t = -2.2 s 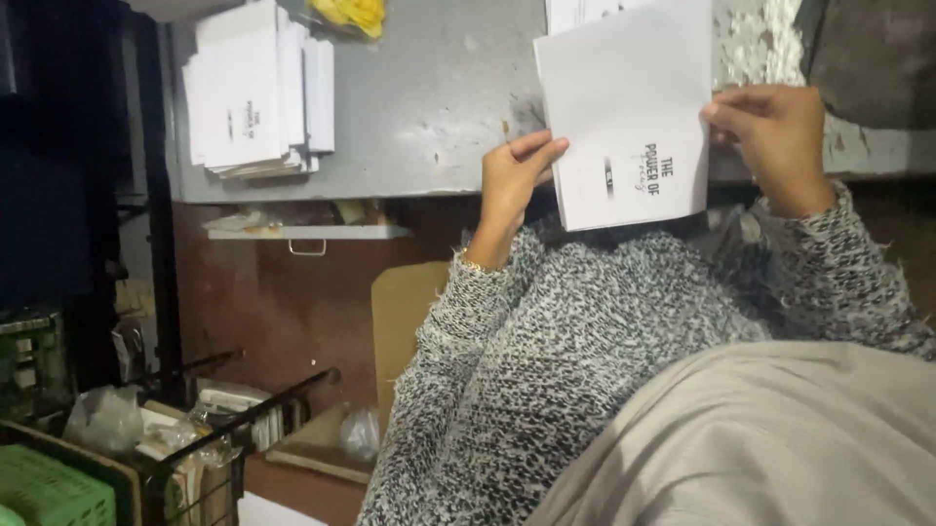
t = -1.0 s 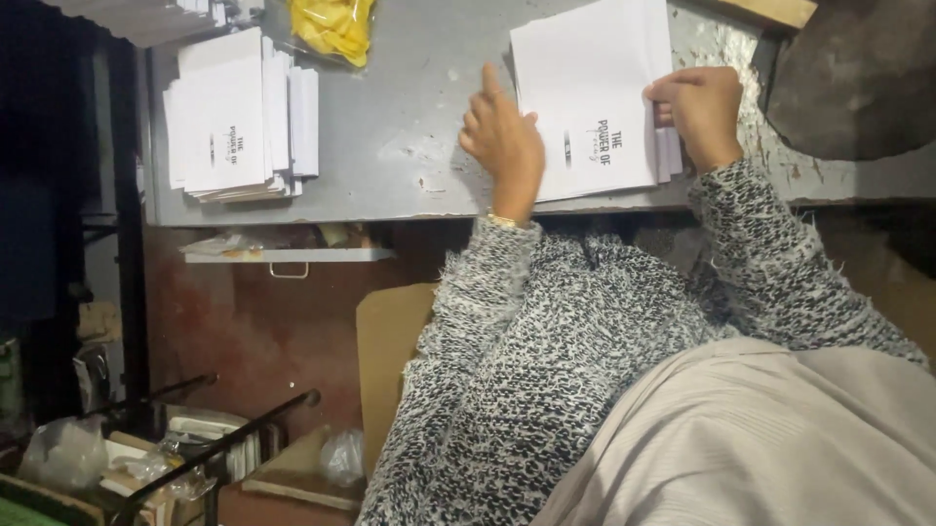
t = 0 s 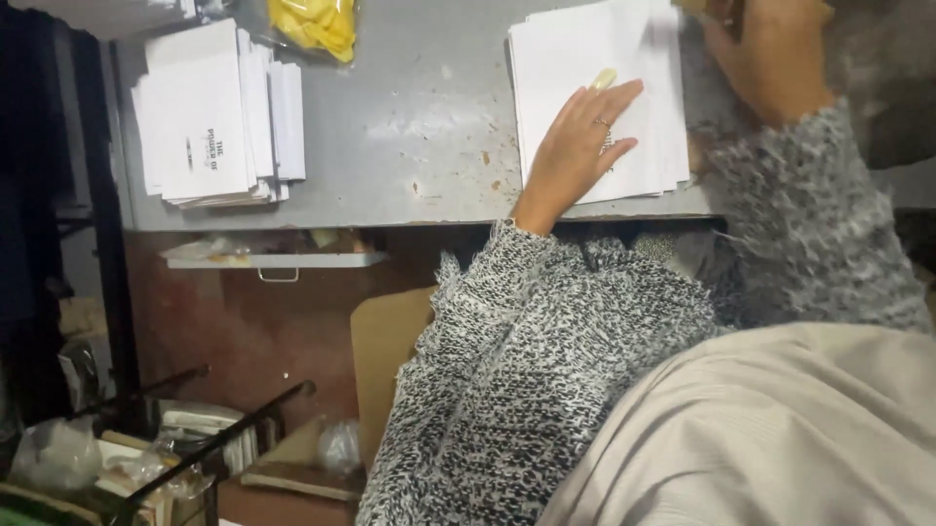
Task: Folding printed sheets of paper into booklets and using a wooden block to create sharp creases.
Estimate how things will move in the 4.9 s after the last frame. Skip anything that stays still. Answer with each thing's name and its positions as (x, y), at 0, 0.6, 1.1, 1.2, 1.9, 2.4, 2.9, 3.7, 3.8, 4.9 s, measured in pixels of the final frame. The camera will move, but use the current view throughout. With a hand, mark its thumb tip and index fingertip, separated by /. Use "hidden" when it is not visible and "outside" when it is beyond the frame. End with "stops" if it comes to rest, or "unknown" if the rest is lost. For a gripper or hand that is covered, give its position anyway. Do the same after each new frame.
folded white printed booklet: (592, 99) (592, 99) (592, 99) (592, 99) (592, 99) (583, 167) (594, 188) (548, 125) (552, 123) (557, 120)
small stack of folded booklets: (600, 102) (600, 102) (600, 102) (600, 102) (600, 102) (583, 165) (597, 177) (553, 121) (558, 119) (564, 118)
wooden block: (756, 53) (723, 99) (715, 117) (711, 82) outside (750, 7) stops
left hand: (640, 142)/(643, 88) (635, 138)/(606, 57) (631, 132)/(608, 58) (625, 130)/(606, 57) (619, 135)/(623, 86) (502, 223)/(515, 248) (541, 233)/(533, 242) (524, 173)/(522, 144) (530, 169)/(525, 135) (525, 168)/(520, 153)

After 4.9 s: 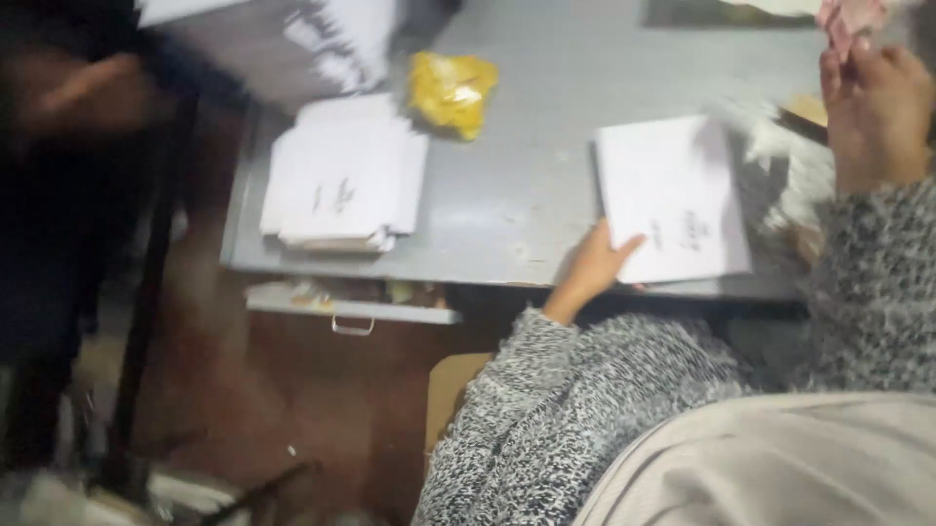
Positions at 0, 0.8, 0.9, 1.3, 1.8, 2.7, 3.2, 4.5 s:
folded white printed booklet: (671, 199) (676, 196) (678, 199) (671, 198) (670, 196) (672, 200) (673, 196) (750, 247)
small stack of folded booklets: (671, 199) (670, 197) (671, 201) (663, 201) (662, 199) (665, 202) (666, 199) (742, 238)
folded pink banknote: (851, 20) (873, 25) (875, 26) (885, 28) (915, 20) (923, 26) (918, 21) outside
left hand: (642, 237)/(627, 227) (643, 237)/(621, 222) (644, 239)/(624, 223) (641, 235)/(619, 218) (640, 235)/(619, 218) (641, 238)/(621, 220) (643, 237)/(620, 217) (683, 222)/(688, 224)
right hand: (843, 38)/(854, 48) outside outside outside outside outside outside (783, 230)/(765, 223)

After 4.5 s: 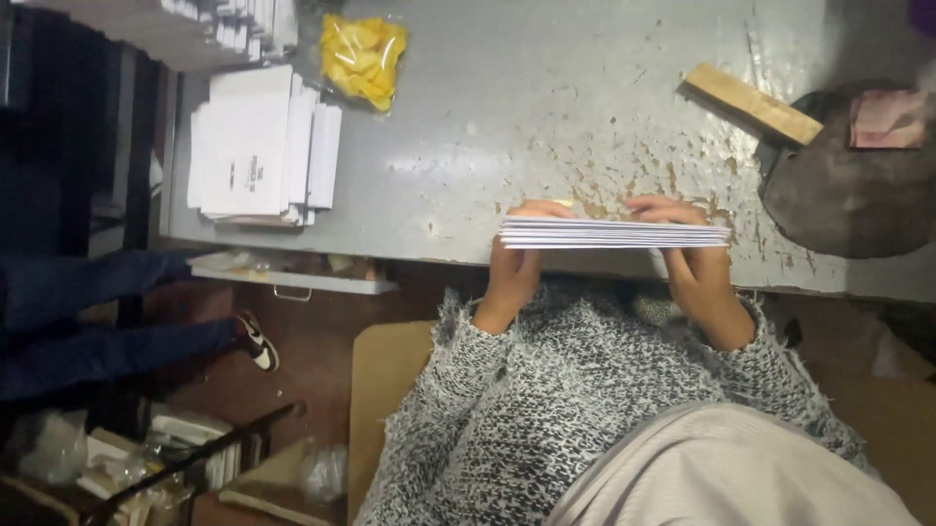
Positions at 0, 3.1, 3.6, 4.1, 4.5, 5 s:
left hand: (548, 218)/(562, 217) (620, 252)/(630, 241) (635, 254)/(647, 246) (615, 240)/(628, 233) (420, 136)/(405, 133) (384, 61)/(327, 84)

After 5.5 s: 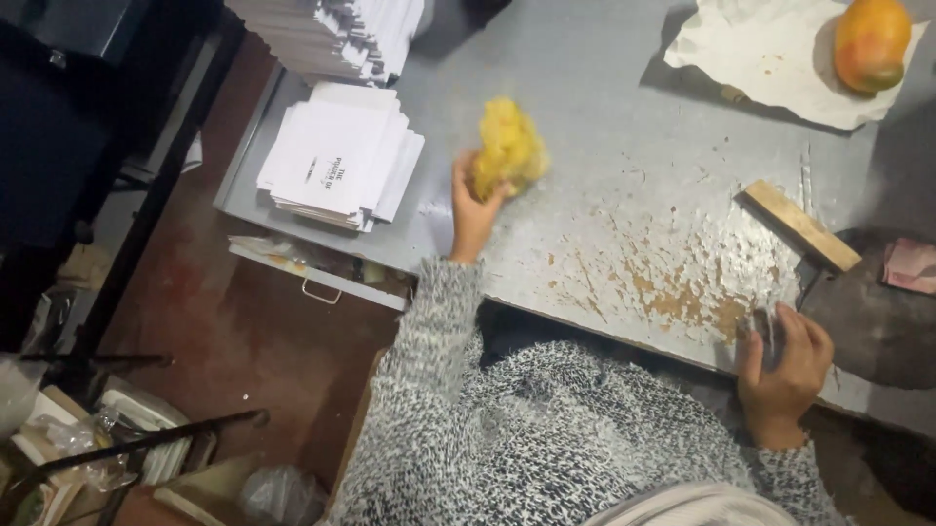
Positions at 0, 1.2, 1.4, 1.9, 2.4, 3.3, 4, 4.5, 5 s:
clear bag of yellow chips: (507, 149) (628, 306) (631, 307) (643, 307) (644, 307) (644, 317) (640, 313) stops
large yellow chip: hidden hidden hidden hidden hidden hidden hidden (753, 345) (742, 382)
left hand: (507, 184)/(476, 152) (616, 331)/(625, 285) (609, 322)/(626, 283) (608, 316)/(620, 280) (608, 313)/(621, 282) (602, 318)/(625, 291) (602, 313)/(625, 287) (603, 313)/(620, 281) (603, 317)/(618, 280)
right hand: (762, 329)/(780, 307) (618, 324)/(636, 317) (651, 306)/(658, 299) outside outside (705, 326)/(699, 313) (703, 322)/(712, 316) (798, 339)/(808, 356) (796, 376)/(801, 389)

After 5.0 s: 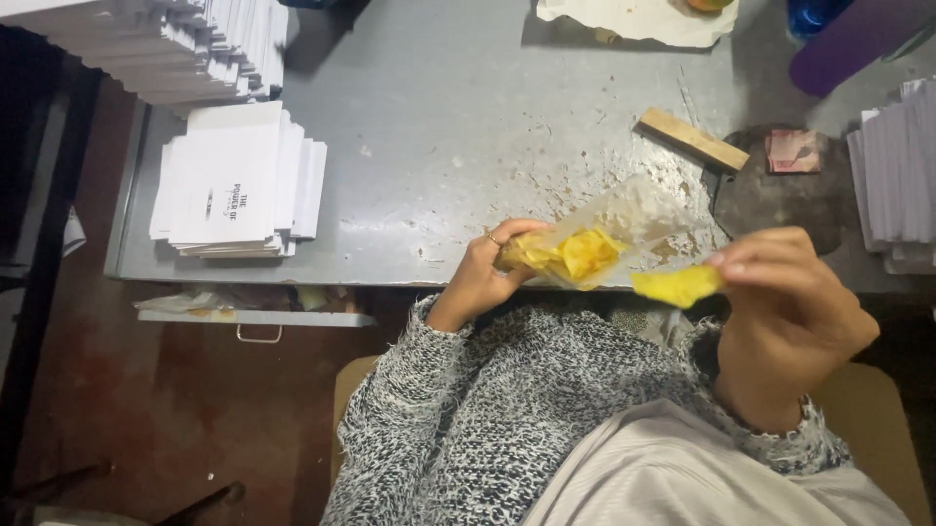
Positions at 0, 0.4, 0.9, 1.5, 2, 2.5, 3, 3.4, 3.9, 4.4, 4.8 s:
clear bag of yellow chips: (573, 253) (567, 250) (561, 248) (562, 245) (564, 243) (567, 243) (561, 246) (566, 254) (573, 266) (558, 257) (553, 255)
large yellow chip: (677, 285) (738, 486) (713, 502) (715, 500) hidden hidden hidden hidden hidden hidden hidden
left hand: (544, 270)/(547, 231) (538, 267)/(534, 224) (534, 263)/(524, 220) (537, 262)/(529, 217) (540, 263)/(533, 220) (541, 261)/(535, 218) (539, 264)/(532, 221) (544, 266)/(544, 231) (541, 270)/(560, 242) (538, 264)/(546, 233) (537, 264)/(542, 231)
right hand: (719, 264)/(726, 273) (851, 482)/(829, 505) (813, 500)/(794, 503) (786, 482)/(790, 497) outside (805, 504)/outside (873, 435)/(819, 363) (654, 290)/(650, 279) (622, 266)/(631, 263) (644, 246)/(646, 249) (644, 243)/(648, 254)

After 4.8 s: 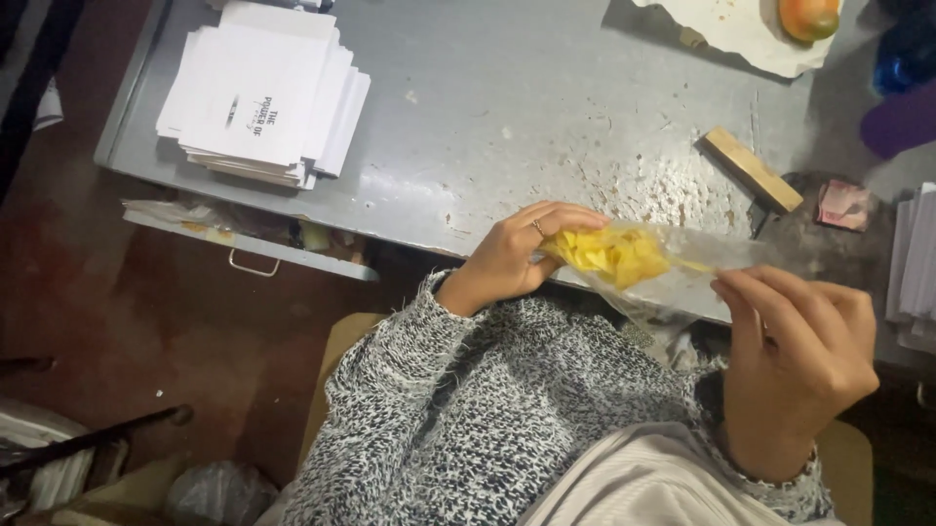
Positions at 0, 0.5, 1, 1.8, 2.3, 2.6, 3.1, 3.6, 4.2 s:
clear bag of yellow chips: (614, 254) (606, 247) (575, 193) (431, 55) (424, 34) (425, 29) stops
small yellow chip: (696, 267) (712, 267) (761, 236) (660, 245) stops
left hand: (579, 258)/(599, 225) (571, 252)/(591, 218) (550, 212)/(546, 163) (443, 73)/(388, 56) (433, 45)/(373, 34) (434, 34)/(367, 36) (424, 42)/(365, 50) (345, 88)/(313, 73) (295, 119)/(282, 99)
right hand: (718, 264)/(724, 276) (748, 263)/(746, 279) (770, 240)/(781, 242) (678, 247)/(679, 243) (672, 245)/(677, 242) (670, 247)/(675, 244) (674, 244)/(680, 242) stops

